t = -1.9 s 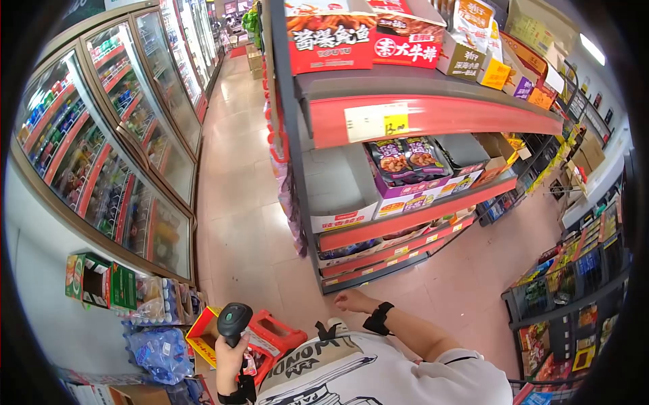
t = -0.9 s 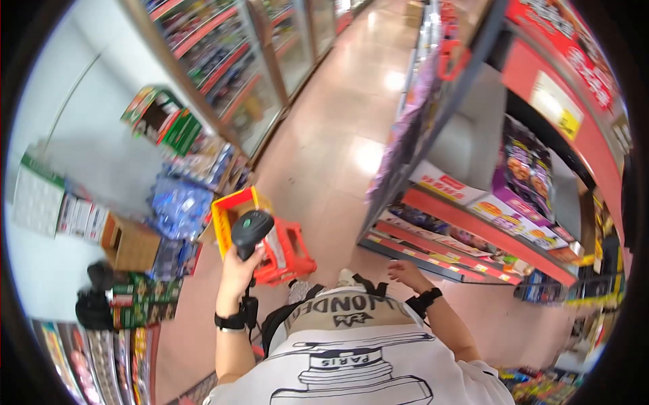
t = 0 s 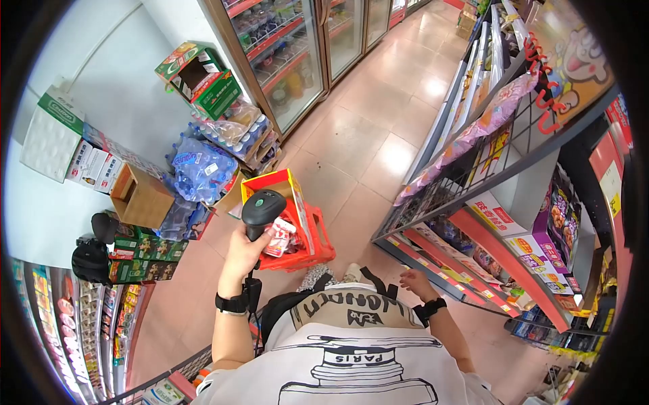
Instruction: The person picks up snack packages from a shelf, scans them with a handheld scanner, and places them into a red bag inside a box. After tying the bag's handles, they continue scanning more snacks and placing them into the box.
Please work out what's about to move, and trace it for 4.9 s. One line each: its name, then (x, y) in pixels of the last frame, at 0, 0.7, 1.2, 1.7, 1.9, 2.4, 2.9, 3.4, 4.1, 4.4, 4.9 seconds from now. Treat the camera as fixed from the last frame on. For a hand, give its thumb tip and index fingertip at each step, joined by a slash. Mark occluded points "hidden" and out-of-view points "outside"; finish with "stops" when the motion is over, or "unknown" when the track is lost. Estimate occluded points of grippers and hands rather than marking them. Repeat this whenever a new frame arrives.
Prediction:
black handheld barcode scanner: (262, 211) (276, 197) (346, 266) (355, 290) (352, 287) (361, 275) (370, 273) (389, 282) (412, 299) (406, 300) (402, 300)
left hand: (273, 232)/(266, 227) (282, 219)/(275, 215) (357, 288)/(347, 281) (366, 309)/(355, 304) (362, 308)/(351, 305) (367, 298)/(360, 292) (371, 295)/(368, 287) (389, 301)/(385, 294) (414, 317)/(407, 313) (409, 318)/(400, 313) (404, 318)/(398, 313)
right hand: (401, 279)/(400, 277) (406, 287)/(406, 285) (445, 310)/(443, 309) (445, 315)/(442, 313) (440, 319)/(438, 317) (443, 314)/(441, 313) (443, 326)/(440, 323) (463, 317)/(462, 311) (597, 290)/(598, 281) (583, 287)/(586, 281) (587, 257)/(588, 251)

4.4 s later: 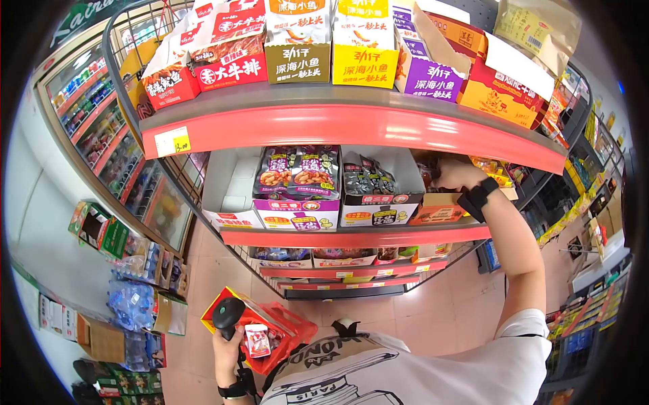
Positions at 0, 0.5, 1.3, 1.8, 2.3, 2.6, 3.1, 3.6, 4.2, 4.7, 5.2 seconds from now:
black handheld barcode scanner: (228, 314) (230, 316) (249, 307) (245, 316) (249, 314) (245, 317) (210, 335) (200, 347) (196, 354) (180, 363) (181, 341)
clear and orange snack packet: hidden hidden (365, 249) (298, 290) (278, 298) (268, 302) (244, 312) (221, 327) (219, 339) (242, 342) (225, 344)
left hand: (241, 327)/(236, 327) (242, 330)/(239, 328) (262, 326)/(255, 320) (262, 335)/(255, 325) (263, 333)/(258, 323) (260, 336)/(257, 332) (223, 347)/(228, 348) (214, 359)/(219, 360) (212, 366)/(215, 367) (195, 373)/(197, 371) (194, 354)/(195, 352)
right hand: (437, 185)/(443, 177) (438, 159)/(437, 153) (398, 249)/(397, 248) (336, 294)/(332, 291) (311, 298)/(309, 295) (303, 304)/(301, 301) (279, 313)/(281, 310) (254, 327)/(256, 326) (251, 334)/(251, 331) (263, 338)/(263, 335) (281, 321)/(279, 317)

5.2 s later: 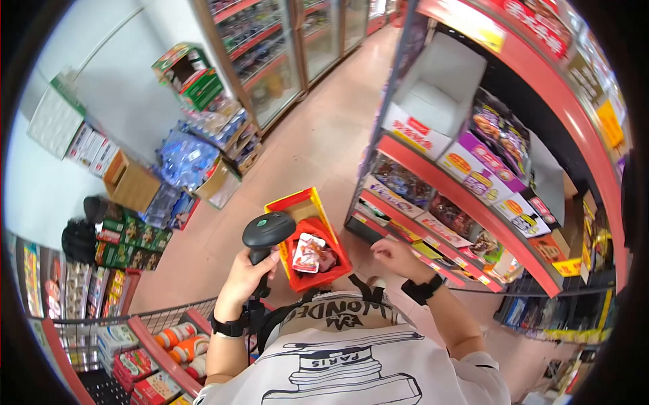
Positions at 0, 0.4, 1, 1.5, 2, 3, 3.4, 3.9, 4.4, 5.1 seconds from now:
black handheld barcode scanner: (268, 232) (334, 228) (373, 244) (373, 248) (374, 246) (394, 262) (386, 272) (349, 280) (274, 297) (373, 252)
clear and orange snack packet: hidden hidden hidden hidden (575, 224) (445, 245) (411, 240) (380, 239) (331, 257) hidden
left hand: (279, 255)/(277, 252) (343, 251)/(338, 247) (382, 266)/(374, 260) (381, 270)/(375, 264) (383, 268)/(375, 263) (406, 290)/(400, 277) (397, 300)/(390, 280) (365, 303)/(359, 294) (296, 315)/(293, 312) (383, 277)/(376, 272)
right hand: (375, 257)/(374, 251) (565, 224)/(565, 218) (552, 228)/(559, 203) (548, 222)/(545, 210) (586, 217)/(583, 212) (435, 237)/(442, 245) (400, 233)/(407, 241) (371, 231)/(376, 240) (339, 253)/(332, 256) (490, 249)/(485, 245)

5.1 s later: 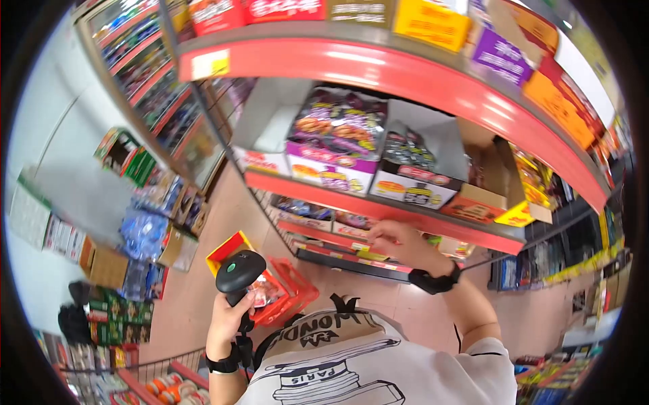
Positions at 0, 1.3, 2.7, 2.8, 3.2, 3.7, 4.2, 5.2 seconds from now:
black handheld barcode scanner: (239, 273) (304, 281) (265, 330) (263, 337) (259, 339) (262, 318) (251, 363) (245, 357)
clear and orange snack packet: hidden hidden (337, 267) (310, 284) (285, 295) (289, 281) (273, 289) hidden
left hand: (253, 292)/(251, 289) (320, 299)/(315, 296) (285, 350)/(281, 347) (284, 355)/(277, 349) (276, 355)/(272, 352) (283, 331)/(279, 331) (273, 368)/(269, 368) (265, 366)/(260, 364)
right hand: (378, 239)/(371, 237) (472, 170)/(461, 153) (369, 252)/(354, 242) (332, 269)/(318, 262) (293, 290)/(282, 289) (292, 275)/(283, 277) (277, 275)/(271, 277) (349, 285)/(346, 284)

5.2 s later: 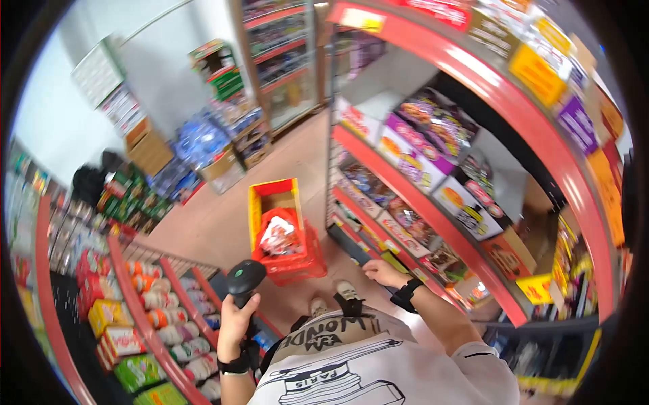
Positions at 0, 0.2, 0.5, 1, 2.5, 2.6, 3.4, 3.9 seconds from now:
black handheld barcode scanner: (244, 279) (261, 268) (296, 262) (305, 272) (324, 275) (329, 274) (368, 299) (367, 294)
clear and orange snack packet: hidden hidden hidden hidden (511, 246) (477, 258) (404, 274) (408, 274)
left hand: (258, 297)/(253, 293) (272, 287)/(268, 283) (302, 281)/(298, 279) (313, 292)/(308, 288) (332, 298)/(325, 292) (337, 298)/(329, 292) (365, 323)/(364, 302) (372, 319)/(365, 299)
right hand: (366, 273)/(364, 271) (404, 257)/(400, 250) (537, 230)/(536, 217) (526, 239)/(521, 235) (512, 276)/(527, 247) (487, 281)/(496, 258) (424, 270)/(409, 262) (426, 271)/(411, 263)

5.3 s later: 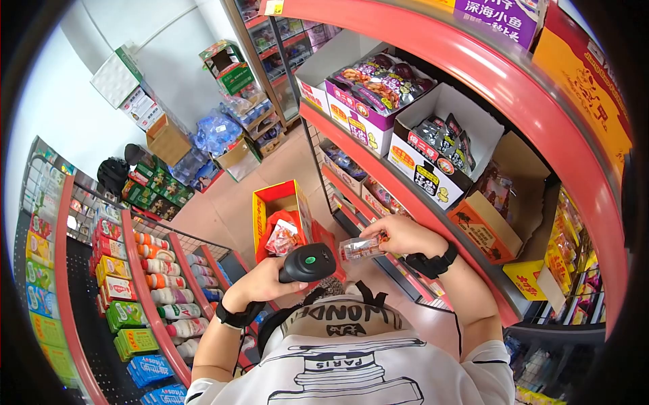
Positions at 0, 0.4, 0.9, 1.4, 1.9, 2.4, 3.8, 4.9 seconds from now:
black handheld barcode scanner: (307, 264) (308, 266) (302, 255) (300, 259) (336, 298) (336, 318) (334, 315) (331, 357)
clear and orange snack packet: (363, 246) (358, 252) (354, 255) (360, 268) (392, 333) (405, 324) (394, 296) (378, 322)
left hand: (306, 287)/(307, 268) (304, 289)/(305, 267) (294, 277)/(297, 259) (293, 281)/(299, 261) (338, 322)/(335, 308) (340, 341)/(337, 324) (330, 338)/(332, 320) (333, 379)/(328, 357)
right hand: (381, 244)/(365, 236) (377, 253)/(360, 243) (365, 257)/(354, 243) (372, 278)/(370, 257) (405, 340)/(392, 326) (420, 334)/(414, 308) (414, 288)/(412, 279) (395, 314)/(391, 306)

